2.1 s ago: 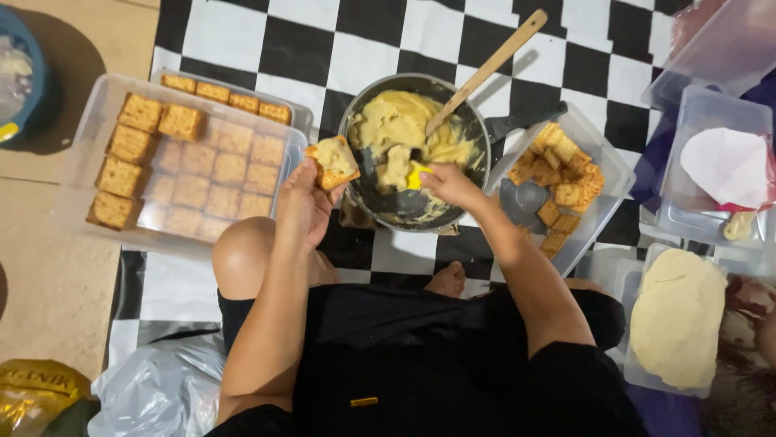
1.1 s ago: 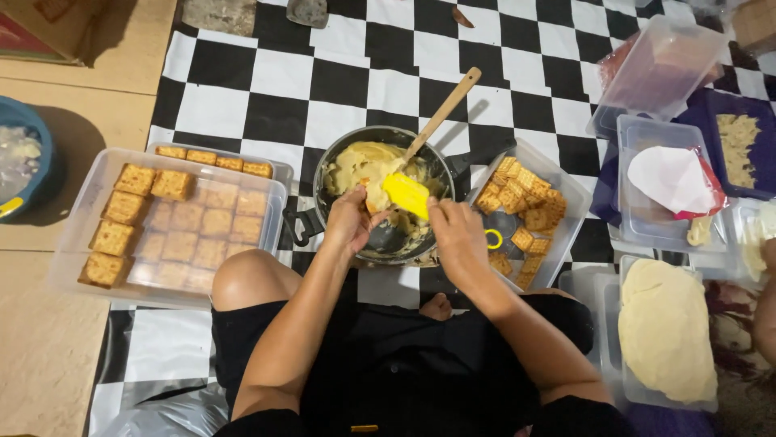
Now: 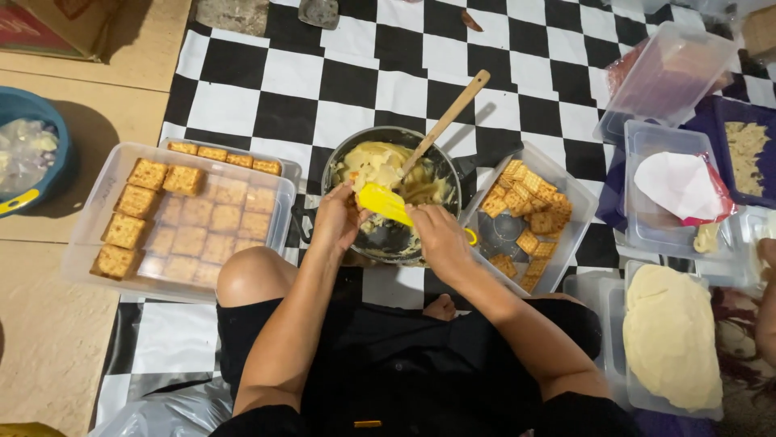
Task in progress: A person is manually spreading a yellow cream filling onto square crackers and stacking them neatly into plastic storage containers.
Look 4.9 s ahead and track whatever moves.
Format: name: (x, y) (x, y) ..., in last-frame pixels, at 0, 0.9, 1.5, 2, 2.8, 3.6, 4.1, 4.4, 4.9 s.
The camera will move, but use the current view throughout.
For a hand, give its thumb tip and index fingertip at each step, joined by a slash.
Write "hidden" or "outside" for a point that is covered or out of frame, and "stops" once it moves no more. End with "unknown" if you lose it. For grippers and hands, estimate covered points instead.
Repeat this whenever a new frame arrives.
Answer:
yellow silicone spatula: (398, 210) (421, 199) (439, 197) (434, 200) (432, 236) stops
square cracker with cream: (363, 194) (376, 201) (383, 207) (378, 208) (361, 195) (393, 202) (393, 208) (399, 209) (408, 207)
square cracker: hidden hidden hidden hidden hidden (487, 201) (413, 216) (402, 212) (410, 221)
left hand: (346, 184)/(356, 180) (355, 192)/(366, 193) (364, 196)/(373, 200) (359, 196)/(368, 196) (342, 189)/(354, 186) (360, 179)/(387, 190) (377, 199)/(392, 208) (417, 227)/(400, 207) (421, 236)/(405, 205)
right hand: (412, 216)/(408, 210) (424, 210)/(432, 212) (440, 208)/(445, 212) (437, 211)/(443, 208) (524, 235)/(522, 235) (497, 205)/(498, 206) (424, 214)/(437, 200) (413, 219)/(435, 198) (411, 239)/(421, 208)

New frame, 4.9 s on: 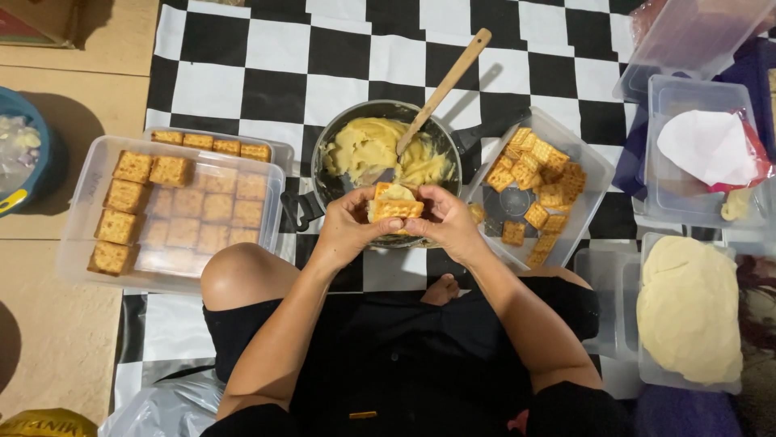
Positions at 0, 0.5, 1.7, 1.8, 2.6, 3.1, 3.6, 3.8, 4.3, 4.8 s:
yellow silicone spatula: (429, 219) (429, 219) (429, 219) (429, 219) (432, 223) (446, 227) (483, 212) (456, 192) (415, 209) (428, 202)
square cracker with cream: (394, 195) (395, 202) (373, 206) (371, 201) (363, 187) (362, 191) (369, 187) (380, 195) (375, 209) (381, 206)
square cracker: (396, 210) (395, 211) (374, 203) (370, 199) (360, 185) (360, 188) (374, 195) (379, 204) (376, 215) (383, 212)
left hand: (406, 228)/(390, 194) (404, 219)/(388, 202) (383, 203)/(372, 197) (378, 196)/(366, 196) (373, 182)/(357, 182) (373, 186)/(357, 184) (389, 199)/(359, 168) (391, 208)/(380, 185) (387, 212)/(385, 190) (390, 212)/(388, 192)
right hand: (399, 229)/(410, 194) (399, 224)/(408, 200) (425, 168)/(422, 167) (423, 197)/(425, 194) (444, 234)/(442, 225) (464, 238)/(462, 234) (488, 218)/(494, 216) (456, 204)/(457, 205) (408, 213)/(429, 220) (424, 204)/(439, 215)

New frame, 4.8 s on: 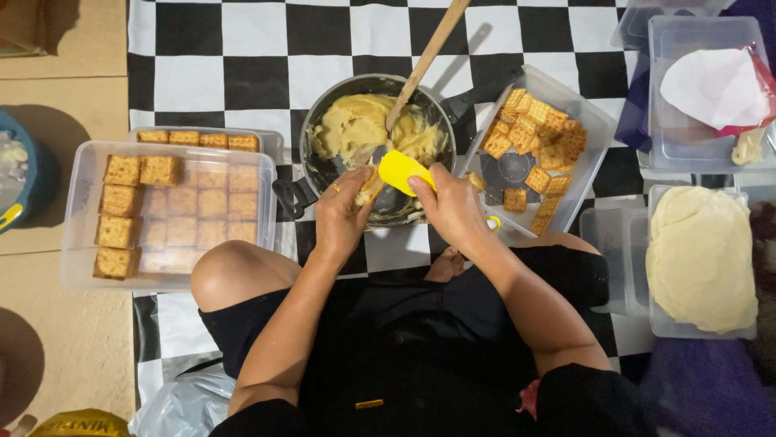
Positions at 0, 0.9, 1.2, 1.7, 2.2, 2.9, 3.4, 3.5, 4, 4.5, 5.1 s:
yellow silicone spatula: (415, 177) (407, 184) (407, 183) (429, 166) (442, 165) (422, 172) (458, 183) (473, 190) (410, 183) (411, 187) (437, 172)
square cracker: (370, 193) (365, 192) (366, 193) (365, 186) (369, 189) (371, 193) (351, 186) (357, 187) (367, 195) (369, 197) (377, 192)
left hand: (378, 192)/(372, 172) (378, 196)/(366, 178) (377, 196)/(366, 180) (378, 189)/(362, 172) (384, 187)/(368, 177) (378, 190)/(368, 179) (372, 187)/(341, 168) (379, 195)/(346, 168) (381, 193)/(373, 177) (386, 193)/(378, 182) (388, 191)/(373, 177)
right hand: (411, 180)/(430, 190) (401, 186)/(421, 195) (401, 189)/(420, 194) (429, 169)/(442, 174) (432, 167)/(444, 177) (415, 176)/(432, 182) (453, 187)/(465, 196) (473, 189)/(486, 195) (401, 185)/(419, 197) (404, 192)/(421, 199) (434, 174)/(446, 181)

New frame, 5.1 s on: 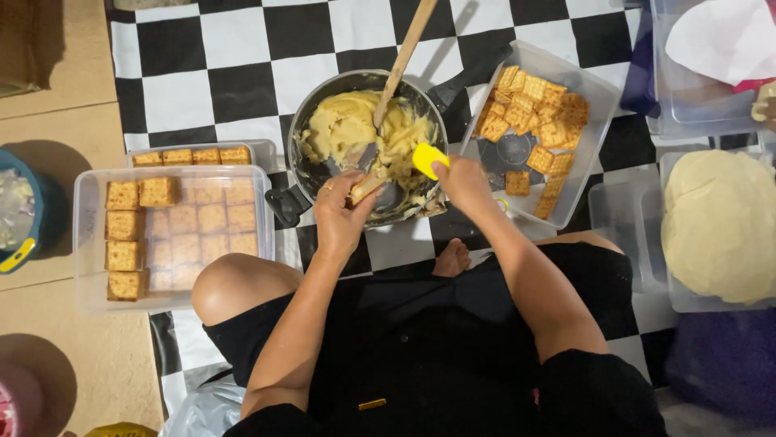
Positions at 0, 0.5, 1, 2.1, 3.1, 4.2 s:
yellow silicone spatula: (434, 163) (479, 169) (390, 183) (399, 182) (445, 165) (412, 170)
left hand: (380, 189)/(363, 177) (372, 186)/(353, 179) (371, 186)/(359, 184) (378, 196)/(366, 178) (363, 179)/(353, 176) (379, 190)/(366, 176)
right hand: (433, 165)/(447, 171) (482, 167)/(494, 171) (388, 186)/(407, 185) (395, 183)/(414, 191) (447, 166)/(455, 175) (405, 170)/(426, 182)

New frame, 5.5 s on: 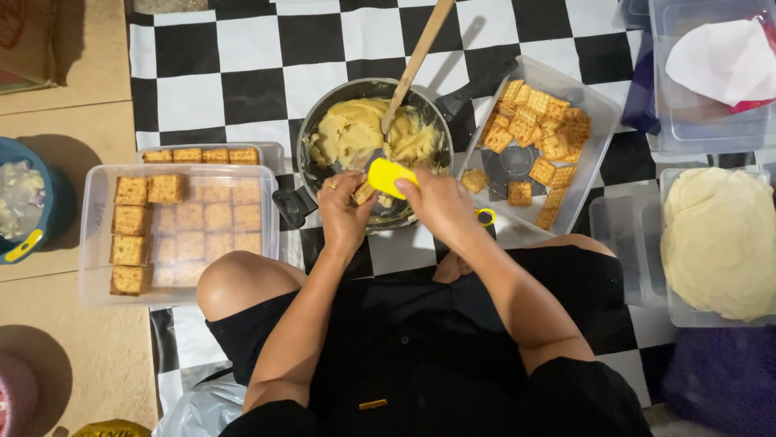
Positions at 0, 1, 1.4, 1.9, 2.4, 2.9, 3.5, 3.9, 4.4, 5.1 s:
yellow silicone spatula: (401, 182) (426, 168) (397, 186) (445, 161) (455, 164) (408, 182) (455, 166) (424, 172) (415, 177) (436, 154)
square cracker with cream: (363, 191) (370, 183) (363, 191) (373, 184) (368, 186) (367, 192) (369, 193) (370, 184) (372, 186) (333, 166)
square cracker: (365, 197) (372, 189) (365, 195) (375, 190) (372, 192) (370, 197) (367, 188) (371, 190) (374, 191) (324, 169)
left hand: (378, 190)/(367, 179) (380, 193)/(365, 175) (378, 192)/(369, 176) (383, 191)/(370, 175) (378, 188)/(367, 178) (383, 192)/(372, 182) (383, 191)/(361, 181) (379, 194)/(368, 179) (382, 194)/(373, 179) (308, 160)/(328, 164)
right hand: (398, 184)/(417, 184) (417, 174)/(435, 175) (392, 189)/(411, 193) (444, 158)/(455, 169) (451, 165)/(467, 170) (403, 183)/(420, 187) (459, 167)/(464, 180) (418, 173)/(435, 178) (410, 177)/(425, 184) (443, 158)/(452, 164)

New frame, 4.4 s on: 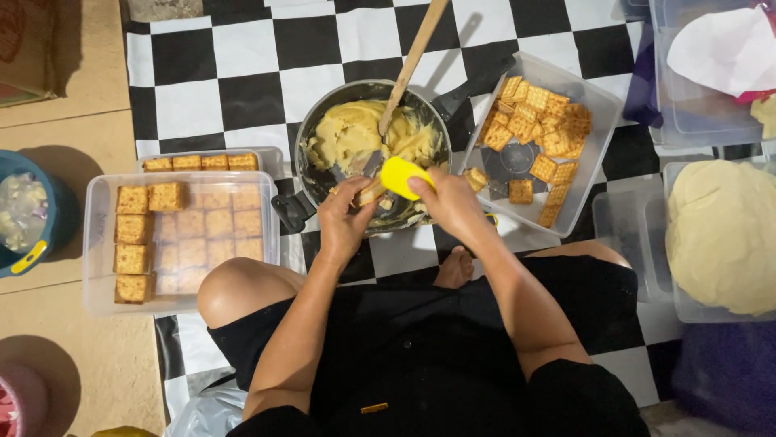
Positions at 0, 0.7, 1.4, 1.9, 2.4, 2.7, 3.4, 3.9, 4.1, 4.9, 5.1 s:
yellow silicone spatula: (413, 181) (434, 157) (364, 194) (365, 189) (373, 191) (379, 186) (461, 170) (480, 162) (519, 128) (596, 119) (596, 115)
square cracker with cream: (370, 191) (332, 172) (323, 177) (328, 175) (331, 179) (325, 178) hidden hidden hidden hidden hidden
square cracker: (372, 195) (323, 175) (318, 181) (324, 180) (328, 182) (323, 183) hidden hidden hidden hidden hidden
left hand: (380, 198)/(370, 184) (306, 166)/(327, 169) (306, 169)/(327, 166) (315, 174)/(327, 166) (321, 180)/(321, 171) (320, 180)/(313, 168) (179, 236)/(184, 241) (179, 236)/(189, 241) (194, 220)/(160, 226) (540, 178)/(539, 175) (544, 176)/(546, 168)
right hand: (408, 181)/(423, 187) (441, 160)/(451, 166) (368, 205)/(373, 216) (370, 205)/(377, 204) (378, 205)/(387, 200) (386, 205)/(394, 198) (469, 186)/(476, 186) (488, 181)/(498, 182) (533, 147)/(535, 148) (593, 133)/(595, 131) (601, 127)/(590, 139)

